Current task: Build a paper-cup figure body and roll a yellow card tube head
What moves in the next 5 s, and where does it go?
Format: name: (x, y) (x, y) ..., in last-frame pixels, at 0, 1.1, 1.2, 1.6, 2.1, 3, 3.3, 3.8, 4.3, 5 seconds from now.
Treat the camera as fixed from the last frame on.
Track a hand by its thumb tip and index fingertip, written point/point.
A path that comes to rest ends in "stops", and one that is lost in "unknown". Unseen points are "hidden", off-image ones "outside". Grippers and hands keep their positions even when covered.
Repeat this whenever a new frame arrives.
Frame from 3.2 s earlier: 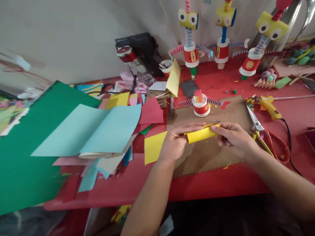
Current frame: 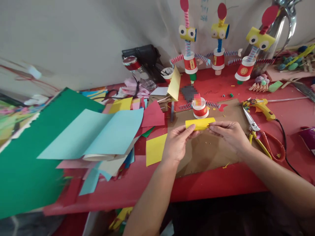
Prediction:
shorter yellow card piece: (200, 124) (202, 126) (202, 126) (202, 126) (204, 126) (203, 126) (204, 126) (207, 125) (202, 125) (202, 128)
left hand: (200, 125)/(195, 127) (202, 126)/(196, 132) (202, 127)/(195, 132) (199, 127)/(196, 127) (203, 128)/(199, 128) (206, 130)/(200, 131) (204, 130)/(200, 131) (203, 128)/(200, 130) (197, 126)/(196, 130) (198, 143)/(175, 111)
right hand: (208, 128)/(209, 125) (209, 126)/(209, 128) (209, 126)/(210, 128) (208, 125)/(209, 129) (207, 127)/(206, 128) (202, 132)/(206, 135) (205, 132)/(212, 142) (205, 128)/(209, 133) (207, 127)/(211, 129) (211, 128)/(216, 132)

